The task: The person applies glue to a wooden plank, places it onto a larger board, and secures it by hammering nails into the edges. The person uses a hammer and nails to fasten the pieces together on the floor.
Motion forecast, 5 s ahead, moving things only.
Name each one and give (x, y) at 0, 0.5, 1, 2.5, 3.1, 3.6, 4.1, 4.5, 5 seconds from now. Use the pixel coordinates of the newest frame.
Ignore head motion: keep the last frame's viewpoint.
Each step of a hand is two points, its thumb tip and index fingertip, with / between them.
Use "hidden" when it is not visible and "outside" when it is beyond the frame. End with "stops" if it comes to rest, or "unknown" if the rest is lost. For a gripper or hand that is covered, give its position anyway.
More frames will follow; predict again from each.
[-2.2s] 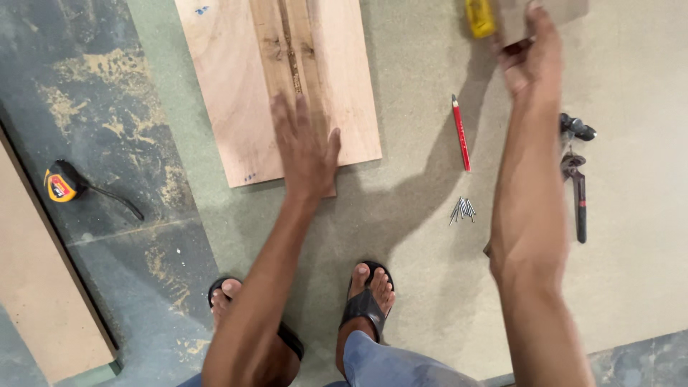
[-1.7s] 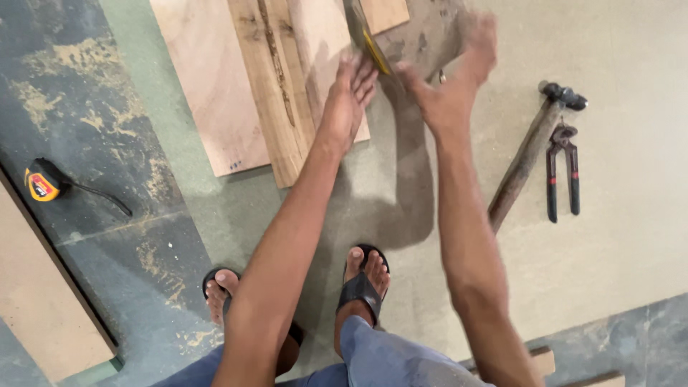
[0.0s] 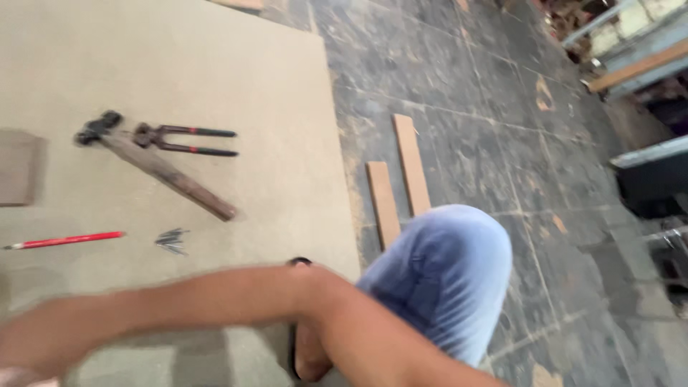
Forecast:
right hand: outside/(12, 382) outside outside outside outside outside outside outside outside

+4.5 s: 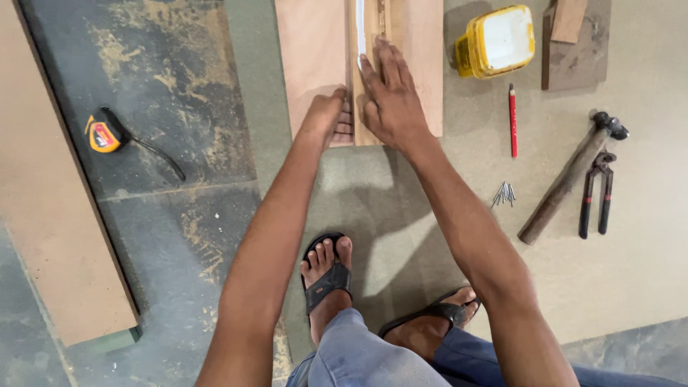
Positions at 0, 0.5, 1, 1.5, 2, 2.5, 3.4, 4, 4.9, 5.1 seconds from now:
light wooden plank: (376, 43) (379, 52) (376, 51) (377, 57) (374, 58) (375, 70) (369, 43) (369, 35) (372, 26) (373, 33)
left hand: (341, 86)/(356, 109) (341, 81)/(355, 103) (341, 84)/(354, 104) (342, 88)/(360, 99) (339, 96)/(355, 92) (331, 81)/(355, 94) (327, 81)/(347, 101) stops
right hand: (372, 102)/(364, 59) (405, 95)/(409, 56) (465, 68)/(501, 44) (440, 101)/(449, 78) (377, 99)/(367, 76) (388, 153)/(374, 128) (485, 78)/(505, 47) (437, 6)/outside (402, 32)/outside (398, 58)/(393, 17)

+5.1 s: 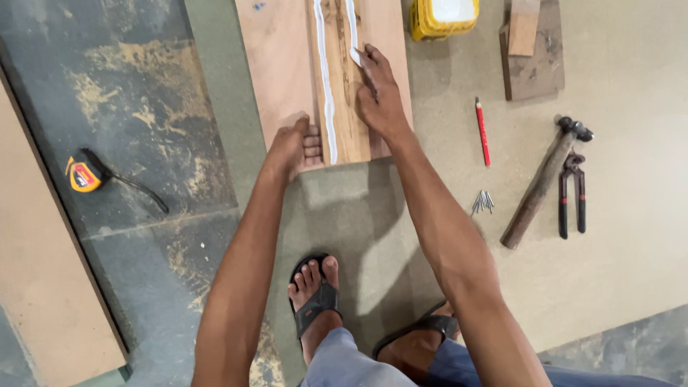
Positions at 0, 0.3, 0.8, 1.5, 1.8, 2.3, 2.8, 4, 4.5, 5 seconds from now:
light wooden plank: (340, 67) (341, 87) (339, 111) (337, 72) (337, 69) (337, 78) (336, 76) (331, 99) stops
right hand: (364, 88)/(356, 53) (365, 140)/(360, 103) (364, 196)/(362, 154) (405, 38)/outside (408, 39)/(441, 15) (417, 77)/(426, 39) (342, 43)/(338, 2) (341, 146)/(337, 103) unknown

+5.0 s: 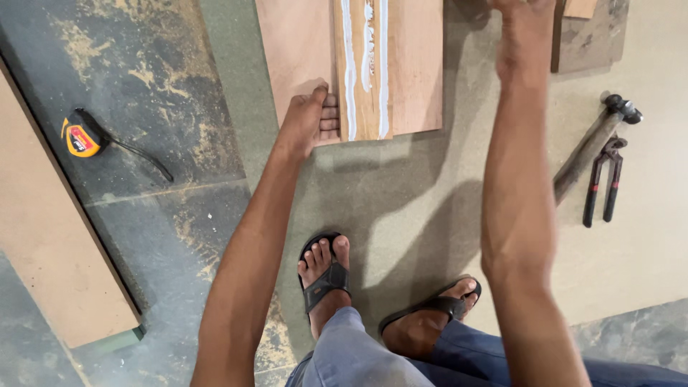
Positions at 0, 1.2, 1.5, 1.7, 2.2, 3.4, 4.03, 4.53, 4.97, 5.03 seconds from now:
light wooden plank: (363, 48) (362, 76) (366, 52) (366, 34) (369, 38) (366, 44) (365, 55) (365, 46) stops
right hand: outside (369, 187)/(379, 139) (460, 22)/outside (452, 1)/outside (494, 11)/outside (383, 3)/outside (388, 41)/outside unknown

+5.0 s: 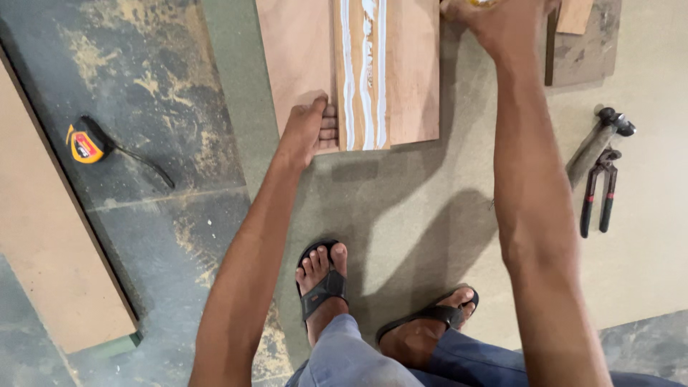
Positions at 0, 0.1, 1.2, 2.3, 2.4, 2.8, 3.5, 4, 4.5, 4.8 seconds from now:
light wooden plank: (362, 56) (361, 55) (362, 67) (350, 68) (345, 75) (323, 83) (316, 94) (321, 86) (307, 95) (323, 89)
left hand: (321, 95)/(339, 111) (321, 94)/(339, 110) (323, 95)/(337, 113) (309, 114)/(332, 119) (300, 125)/(326, 132) (266, 140)/(302, 134) (253, 133)/(295, 127) (259, 133)/(296, 132) (248, 131)/(286, 128) (261, 140)/(297, 137)

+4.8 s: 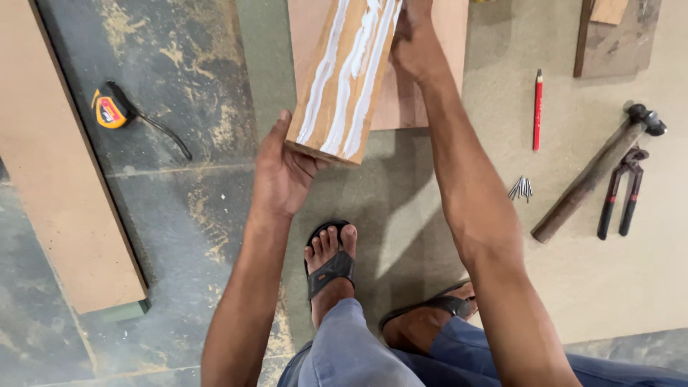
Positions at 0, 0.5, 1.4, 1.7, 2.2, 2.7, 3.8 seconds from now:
light wooden plank: (347, 65) (328, 56) (343, 43) (343, 51) (338, 62) (349, 58) (350, 39)
left hand: (280, 113)/(317, 114) (240, 97)/(289, 92) (253, 103)/(297, 96) (264, 104)/(308, 99) (261, 97)/(308, 90) (268, 98)/(317, 91) (273, 97)/(322, 86)
right hand: (386, 42)/outside (403, 67)/(404, 13) (406, 60)/(413, 2) (402, 55)/outside (407, 104)/(393, 67) (396, 147)/(384, 113) outside

